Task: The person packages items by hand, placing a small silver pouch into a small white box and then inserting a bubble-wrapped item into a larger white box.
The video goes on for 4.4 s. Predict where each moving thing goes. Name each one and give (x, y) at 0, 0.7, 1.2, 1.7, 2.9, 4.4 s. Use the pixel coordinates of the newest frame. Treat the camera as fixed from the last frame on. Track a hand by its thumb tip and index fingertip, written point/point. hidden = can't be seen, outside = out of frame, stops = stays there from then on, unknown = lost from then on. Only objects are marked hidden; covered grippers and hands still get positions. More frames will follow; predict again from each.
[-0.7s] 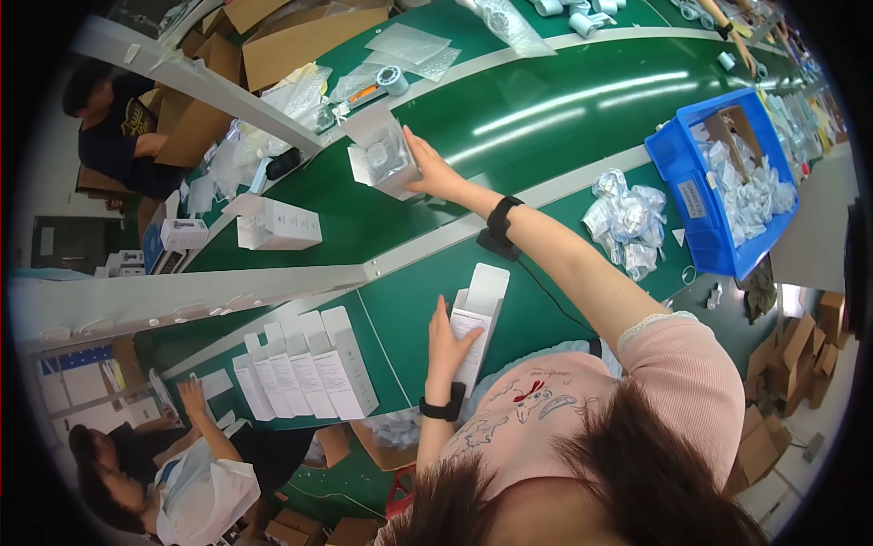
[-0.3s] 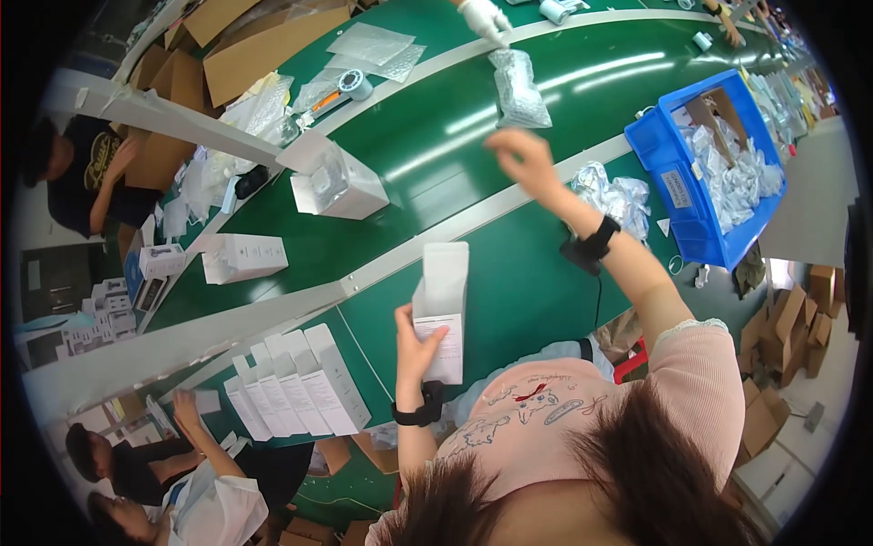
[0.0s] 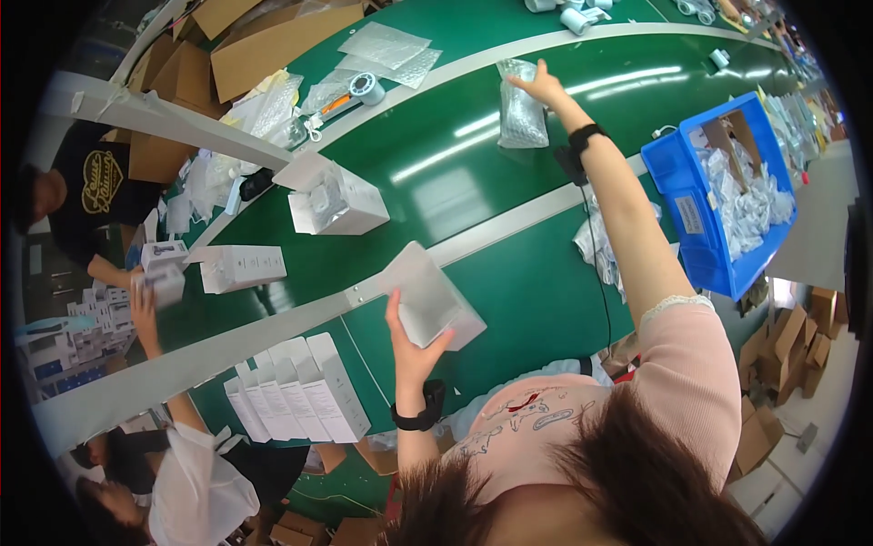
white carton box: (431, 298) (550, 300) (563, 312) (559, 342) (558, 382) (495, 315)
white carton box: (336, 389) (336, 389) (336, 389) (336, 389) (336, 389) (400, 360)
bubble-wrapped item: (521, 106) (654, 229) (572, 287) (542, 333) hidden hidden
small silver pouch: hidden hidden hidden (641, 214) hidden (491, 297)
left hand: (451, 328)/(404, 290) (539, 295)/(510, 255) (555, 297)/(503, 276) (535, 335)/(498, 300) (516, 306)/(505, 302) (420, 351)/(394, 328)
right hand: (516, 82)/(537, 57) (675, 196)/(680, 161) (543, 284)/(557, 263) (643, 203)/(646, 185) (553, 341)/(538, 341) (506, 306)/(489, 231)

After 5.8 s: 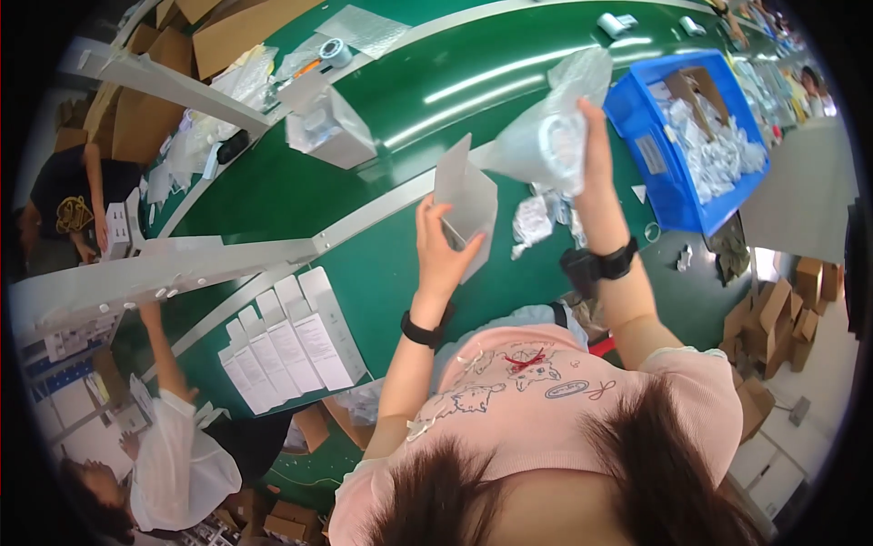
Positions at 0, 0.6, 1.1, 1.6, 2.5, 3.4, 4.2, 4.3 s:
white carton box: (467, 207) (463, 257) (451, 267) (450, 267) (458, 270) (363, 86) (326, 115) (326, 115)
white carton box: (330, 332) (330, 332) (330, 332) (330, 332) (340, 320) (415, 299) (373, 270) (375, 268)
bubble-wrapped item: (551, 132) (468, 259) (458, 269) hidden hidden hidden hidden hidden
small silver pouch: hidden hidden (591, 170) (459, 285) (456, 265) (361, 91) hidden hidden
left hand: (483, 237)/(450, 206) (474, 281)/(435, 270) (451, 286)/(438, 280) (436, 270)/(429, 269) (362, 320)/(319, 304) (413, 296)/(398, 281) (356, 244)/(337, 231) (361, 243)/(337, 225)
right hand: (566, 103)/(566, 87) (525, 212)/(529, 185) (603, 175)/(605, 165) (480, 278)/(466, 278) (470, 279)/(480, 212) (366, 119)/(389, 59) (557, 319)/(560, 305) (558, 332)/(562, 319)

